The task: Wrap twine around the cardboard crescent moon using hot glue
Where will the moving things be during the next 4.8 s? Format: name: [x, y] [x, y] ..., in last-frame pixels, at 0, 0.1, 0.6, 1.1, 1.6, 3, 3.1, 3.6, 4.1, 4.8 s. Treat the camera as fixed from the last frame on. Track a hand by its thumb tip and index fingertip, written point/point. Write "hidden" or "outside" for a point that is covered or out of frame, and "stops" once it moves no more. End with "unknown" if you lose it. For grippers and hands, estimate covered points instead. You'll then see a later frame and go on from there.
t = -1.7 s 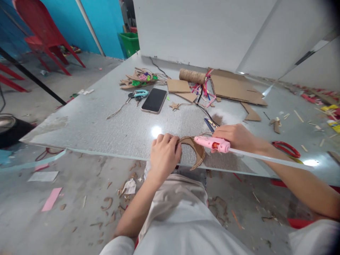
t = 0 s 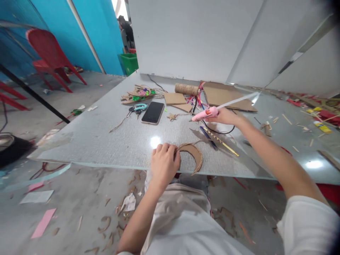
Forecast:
cardboard crescent moon: [193, 151] [194, 150] [195, 149] [202, 151] [199, 151] [195, 152] [194, 153] [195, 151] [196, 151] [197, 150]
strand of jute twine: [195, 142] [195, 142] [195, 142] [195, 142] [192, 144] [192, 145] [191, 146] [189, 144] [189, 146] [192, 145]
left hand: [177, 151]/[176, 150] [177, 151]/[175, 149] [179, 153]/[177, 147] [186, 163]/[188, 159] [187, 161]/[189, 154] stops

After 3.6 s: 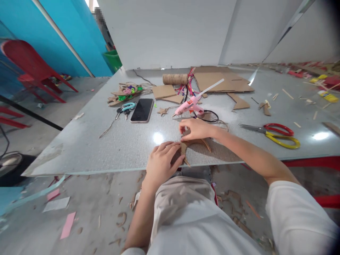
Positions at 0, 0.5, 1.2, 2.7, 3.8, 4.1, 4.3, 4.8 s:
pink hot glue gun: [189, 105] [189, 105] [189, 105] [189, 105] [189, 105] [189, 105] [188, 105] [197, 112]
cardboard crescent moon: [189, 143] [190, 143] [192, 142] [187, 143] [191, 141] [182, 140] [173, 140] [173, 141]
strand of jute twine: [182, 137] [180, 139] [182, 137] [182, 137] [189, 138] stops
left hand: [182, 155]/[182, 147] [183, 155]/[181, 147] [182, 155]/[181, 147] [178, 151]/[181, 144] [188, 149]/[180, 141] [174, 143]/[173, 134] [164, 144]/[160, 133] [164, 145]/[163, 138]
right hand: [182, 140]/[183, 134] [180, 143]/[179, 137] [183, 138]/[184, 137] [184, 138]/[184, 136] [203, 109]/[199, 113] [204, 111]/[204, 99] [189, 113]/[188, 108] [193, 116]/[194, 115]

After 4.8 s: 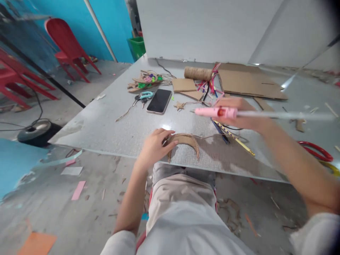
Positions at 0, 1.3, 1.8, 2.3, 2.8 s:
pink hot glue gun: [218, 113] [203, 129] [205, 126] [206, 127] [208, 127]
right hand: [214, 117]/[214, 116] [205, 132]/[215, 132] [209, 132]/[205, 135] unknown

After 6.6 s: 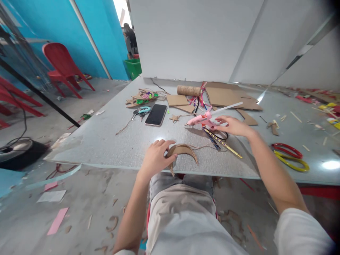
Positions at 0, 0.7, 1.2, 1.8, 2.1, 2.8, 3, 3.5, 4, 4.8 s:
strand of jute twine: [200, 147] [189, 148] [188, 148] [185, 148] [185, 148] [184, 148] [187, 147] [186, 148] stops
left hand: [176, 153]/[175, 145] [175, 153]/[178, 153] stops
right hand: [214, 128]/[213, 123] [190, 148]/[189, 149] [191, 148]/[189, 150] [189, 149]/[185, 150] [188, 150]/[185, 151] [189, 148]/[186, 149] [192, 146]/[185, 145] [191, 151]/[184, 150] [194, 148]/[187, 149] [193, 148]/[184, 148]

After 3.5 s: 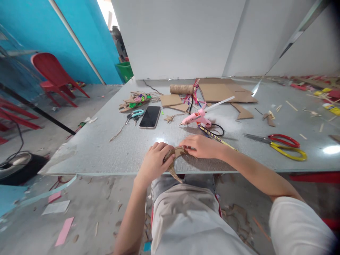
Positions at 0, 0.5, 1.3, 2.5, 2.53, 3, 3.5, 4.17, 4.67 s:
pink hot glue gun: [195, 117] [195, 117] [195, 117] [195, 117] [195, 117] [193, 118] [208, 115] [199, 150] [196, 144]
strand of jute twine: [182, 147] [183, 146] [181, 146] [199, 146] stops
right hand: [186, 150]/[179, 150] [189, 146]/[183, 148] [188, 147]/[179, 148] [205, 124]/[211, 122] [206, 121]/[211, 118] [195, 126]/[195, 122] [202, 126]/[203, 121] [201, 150]/[209, 152] [202, 146]/[206, 145]

